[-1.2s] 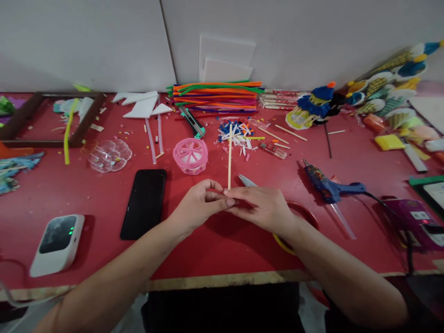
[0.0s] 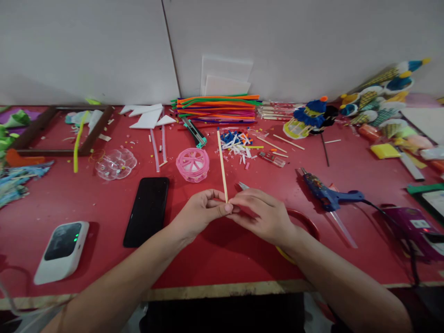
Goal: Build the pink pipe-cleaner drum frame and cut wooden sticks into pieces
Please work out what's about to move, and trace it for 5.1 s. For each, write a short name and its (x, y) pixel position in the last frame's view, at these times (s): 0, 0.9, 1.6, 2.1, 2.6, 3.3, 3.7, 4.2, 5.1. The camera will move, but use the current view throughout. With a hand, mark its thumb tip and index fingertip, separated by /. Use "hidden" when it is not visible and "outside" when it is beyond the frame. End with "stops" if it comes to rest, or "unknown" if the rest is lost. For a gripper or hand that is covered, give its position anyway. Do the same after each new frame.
long wooden stick: (223, 167) (228, 166) (224, 164) (224, 163) (227, 165) (228, 158) (237, 163) (247, 176) (249, 184)
scissors with red and yellow handles: (275, 215) (275, 215) (275, 215) (275, 215) (275, 215) (275, 213) (287, 217) (293, 242) (284, 241)
left hand: (237, 209)/(226, 202) (241, 216)/(222, 204) (235, 209)/(225, 195) (237, 211)/(227, 189) (236, 207)/(226, 189) (235, 203)/(217, 189) (236, 209)/(219, 194) (244, 224)/(227, 203) (244, 232)/(239, 205)
right hand: (231, 213)/(230, 207) (232, 215)/(222, 205) (232, 212)/(218, 204) (231, 212)/(221, 203) (228, 220)/(224, 196) (294, 237)/(289, 227) (281, 226)/(301, 229) (288, 257)/(309, 262) (282, 260)/(299, 261)

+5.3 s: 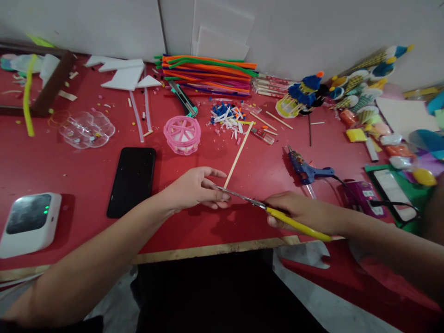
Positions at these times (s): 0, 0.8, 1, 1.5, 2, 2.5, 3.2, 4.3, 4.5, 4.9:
long wooden stick: (238, 156) (253, 144) (258, 141) (256, 142) (256, 135) (279, 114) (281, 120) (283, 123) (265, 118) (269, 114)
scissors with red and yellow handles: (266, 208) (269, 191) (270, 191) (269, 194) (254, 198) (256, 190) (256, 187) (243, 175) (241, 176) (239, 172)
short wooden stick piece: hidden (223, 185) (217, 182) stops
left hand: (230, 200)/(225, 178) (226, 189)/(221, 170) (217, 186)/(216, 182) (213, 174)/(216, 173) (220, 174)/(220, 173) (217, 171)/(219, 175) (219, 172)/(220, 176) (210, 166)/(214, 168) (209, 165)/(210, 169) (209, 163)/(210, 162)
right hand: (260, 221)/(273, 224) (272, 207)/(282, 213) (272, 204)/(284, 210) (270, 207)/(279, 215) (253, 207)/(263, 213) (259, 194)/(265, 196) (258, 190)/(263, 188) (242, 181)/(247, 179) (240, 185)/(246, 183) (236, 181)/(242, 179)

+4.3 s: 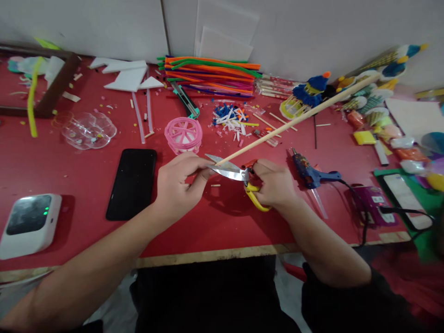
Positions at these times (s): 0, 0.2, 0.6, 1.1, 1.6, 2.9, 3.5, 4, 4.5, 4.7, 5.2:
long wooden stick: (288, 125) (269, 119) (273, 115) (278, 118) (276, 125) (271, 125) (283, 135) (290, 131) (273, 133) (269, 135) (272, 141)
left hand: (211, 169)/(215, 171) (210, 167)/(211, 172) (210, 165)/(211, 164) (209, 166)/(209, 164) (206, 164)/(210, 165) (207, 168)/(210, 169) (205, 168)/(213, 170) (208, 171)/(213, 174) (203, 166)/(208, 170) stops

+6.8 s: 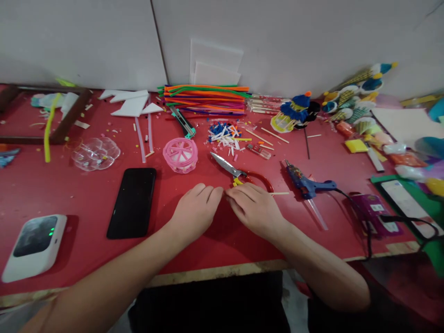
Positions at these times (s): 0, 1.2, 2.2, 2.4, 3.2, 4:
long wooden stick: (253, 192) (251, 197) (247, 199) (232, 206) (193, 195) (190, 204)
left hand: (212, 200)/(217, 195) (211, 204)/(208, 207) (220, 190)/(221, 187) (228, 203)/(227, 200) (209, 197)/(211, 197) (209, 206)/(213, 202)
right hand: (230, 197)/(225, 196) (225, 202)/(225, 204) (259, 192)/(258, 188) (244, 197)/(251, 183) (229, 195)/(222, 194) (229, 199)/(228, 207)

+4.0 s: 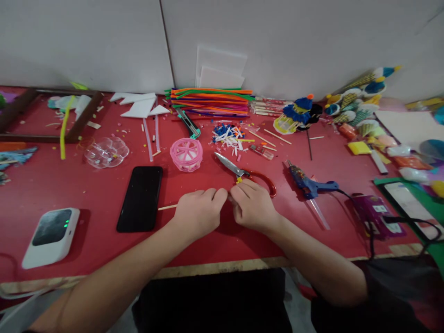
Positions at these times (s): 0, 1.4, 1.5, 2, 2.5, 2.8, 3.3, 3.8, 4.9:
long wooden stick: (194, 201) (205, 194) (209, 200) (203, 190) (205, 193) (200, 194) (211, 187) (199, 173) (193, 182)
scissors with red and yellow handles: (241, 174) (241, 174) (241, 174) (241, 174) (241, 174) (241, 174) (241, 174) (239, 177) (238, 193)
left hand: (213, 203)/(217, 200) (226, 197)/(230, 198) (231, 206)/(233, 205) (222, 192)/(224, 192) (229, 200)/(223, 196) (226, 198)/(224, 196) (214, 185)/(219, 185) (203, 173)/(205, 173) (199, 180)/(208, 180)
right hand: (232, 197)/(232, 204) (229, 199)/(227, 204) (228, 202)/(226, 208) (232, 197)/(228, 194) (235, 194)/(230, 196) (235, 194)/(230, 197) (263, 173)/(257, 168) (256, 192)/(253, 184) (229, 203)/(240, 194)

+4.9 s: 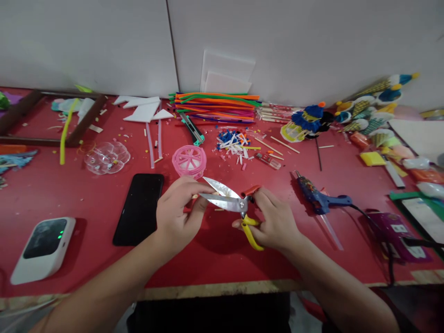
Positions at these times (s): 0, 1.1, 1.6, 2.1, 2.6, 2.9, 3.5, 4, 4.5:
left hand: (204, 194)/(214, 195) (204, 194)/(214, 197) (208, 195)/(214, 202) (207, 197)/(219, 199) (209, 198)/(220, 201) stops
right hand: (234, 218)/(247, 207) (236, 215)/(253, 213) (240, 213)/(257, 217) (237, 214)/(253, 211) stops

